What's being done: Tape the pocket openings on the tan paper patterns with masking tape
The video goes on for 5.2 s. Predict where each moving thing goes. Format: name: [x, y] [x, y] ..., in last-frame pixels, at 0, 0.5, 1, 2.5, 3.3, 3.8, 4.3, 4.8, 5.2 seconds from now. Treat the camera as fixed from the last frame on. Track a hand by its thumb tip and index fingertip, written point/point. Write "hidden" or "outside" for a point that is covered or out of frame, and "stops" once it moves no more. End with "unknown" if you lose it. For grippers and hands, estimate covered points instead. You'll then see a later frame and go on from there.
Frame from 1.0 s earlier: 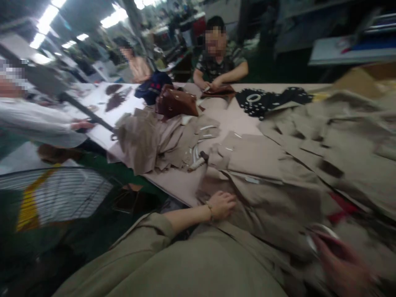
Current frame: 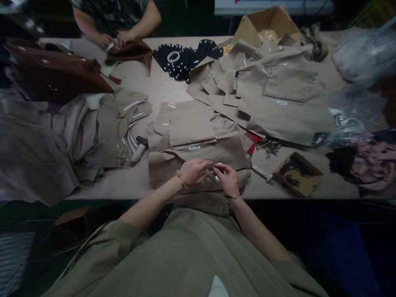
white tape roll: [218, 172] [208, 136] [208, 136] [208, 135] [208, 136] [214, 146] [218, 154] [249, 129] [245, 130]
small dark metal plate: [211, 167] [195, 146] [194, 146] [195, 145] [195, 145] [197, 144] [199, 143] [197, 146] [241, 117]
left hand: [207, 168]/[208, 161] [191, 148]/[192, 146] [193, 148]/[193, 146] [193, 149]/[193, 147] [193, 146]/[190, 144] [208, 148]/[209, 148] [209, 157]/[211, 157] [192, 147]/[192, 143] [196, 148]/[187, 143]
right hand: [213, 168]/[213, 166] [200, 145]/[197, 145] [197, 145]/[196, 145] [197, 146]/[195, 144] [199, 146]/[197, 141] [209, 154]/[210, 135] [211, 157]/[207, 159] [237, 131]/[239, 124] [233, 133]/[234, 135]

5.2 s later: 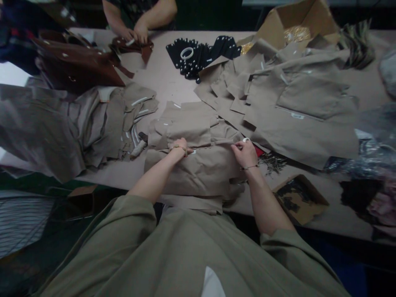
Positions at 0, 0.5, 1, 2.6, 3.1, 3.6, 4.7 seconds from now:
white tape roll: [246, 143] [283, 177] [321, 212] [302, 204] [303, 204] [267, 185] [204, 155]
tan pocket panel: [197, 160] [306, 107] stops
tan pocket panel: hidden [196, 159] [202, 157] [193, 117] [190, 165] [193, 165] [190, 170]
small dark metal plate: [246, 127] [303, 99] stops
small dark metal plate: hidden hidden hidden hidden hidden [250, 187] [188, 166]
left hand: [193, 152]/[185, 146] [186, 181]/[186, 171] [194, 159]/[193, 157] [171, 143]/[171, 138] [190, 165]/[186, 161] [192, 166]/[189, 162] [185, 168]/[187, 165]

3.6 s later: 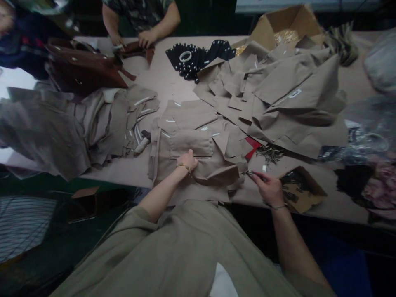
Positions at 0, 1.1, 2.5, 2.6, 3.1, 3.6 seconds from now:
white tape roll: [265, 171] [205, 148] [205, 146] [205, 147] [205, 161] [205, 168]
tan pocket panel: [195, 158] [195, 164] [194, 164] [195, 165] [296, 105] [296, 105]
small dark metal plate: [249, 173] [193, 160] [192, 161] [192, 160] [231, 137] [295, 99]
left hand: [194, 159]/[191, 156] [187, 161]/[189, 158] [188, 161]/[189, 160] [187, 160]/[187, 158] [195, 166]/[198, 157] [194, 173]/[195, 174]
right hand: [253, 174]/[252, 171] [195, 158]/[195, 157] [191, 158]/[194, 157] [191, 158]/[193, 157] [200, 168]/[198, 151] [198, 175]/[196, 161]

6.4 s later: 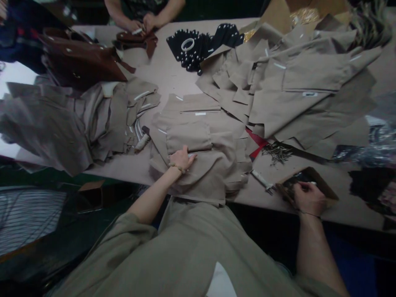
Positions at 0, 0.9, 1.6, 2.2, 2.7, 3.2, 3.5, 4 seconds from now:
white tape roll: [311, 186] [209, 143] [203, 139] [203, 138] [203, 139] [199, 161] [198, 169] [207, 167]
tan pocket panel: [195, 158] [196, 160] [198, 161] [195, 161] [195, 160] [318, 56] stops
small dark metal plate: hidden [196, 154] [196, 154] [193, 155] [233, 120] [318, 48] stops
left hand: [193, 154]/[187, 151] [189, 159]/[191, 156] [189, 156]/[189, 154] [187, 156]/[188, 156] [188, 157]/[186, 153] [195, 164]/[196, 164] [197, 175]/[198, 166] [196, 170]/[200, 171]
right hand: [295, 183]/[294, 181] [198, 156]/[194, 150] [192, 153]/[193, 152] [191, 154]/[193, 151] [191, 155]/[194, 151] [197, 168]/[195, 154] [197, 170]/[195, 170] [207, 156]/[203, 160]

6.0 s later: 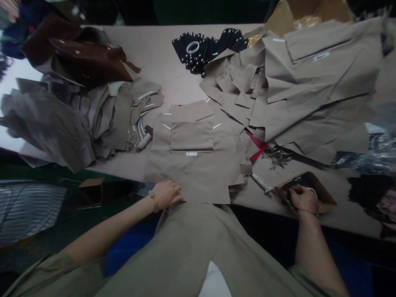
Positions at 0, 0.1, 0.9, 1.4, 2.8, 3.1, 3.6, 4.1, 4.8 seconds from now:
white tape roll: [311, 194] [295, 189] [209, 163] [206, 145] [206, 144] [204, 156] [207, 168] [244, 153] [278, 177]
tan pocket panel: [192, 159] [192, 161] [192, 160] [192, 160] [193, 159] [192, 159] [192, 159] [194, 162] [258, 150]
small dark metal plate: hidden hidden [201, 165] [191, 156] hidden hidden [191, 157] [195, 157] [265, 145]
left hand: [181, 192]/[180, 189] [188, 170]/[183, 166] [200, 170]/[201, 163] [189, 157]/[191, 155] [190, 158]/[189, 153] [196, 160]/[198, 153] [197, 171]/[199, 167] [190, 156]/[193, 156] [182, 152]/[175, 149]
right hand: [291, 181]/[291, 188] [296, 185]/[298, 188] [203, 167]/[202, 164] [195, 155]/[195, 154] [192, 156]/[195, 153] [198, 162]/[196, 150] [199, 172]/[199, 173] [234, 153]/[235, 147] unknown

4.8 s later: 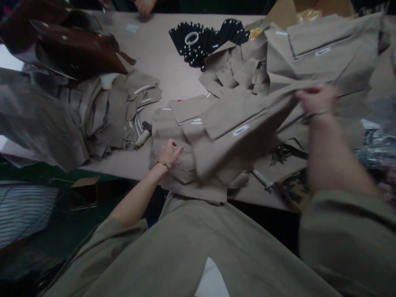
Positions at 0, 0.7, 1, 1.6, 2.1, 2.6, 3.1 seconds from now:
white tape roll: [278, 174] [317, 202] [318, 202] [231, 169] [203, 147] stops
tan pocket panel: [259, 148] [339, 133] stops
tan pocket panel: [173, 136] [199, 133] [189, 161] [186, 160] stops
small dark metal plate: [266, 142] [350, 127] stops
small dark metal plate: hidden hidden hidden [215, 172] [185, 157] stops
left hand: [182, 150]/[175, 148] [182, 167]/[187, 166] [177, 178]/[175, 178] [208, 174]/[208, 168] [183, 158]/[185, 156] stops

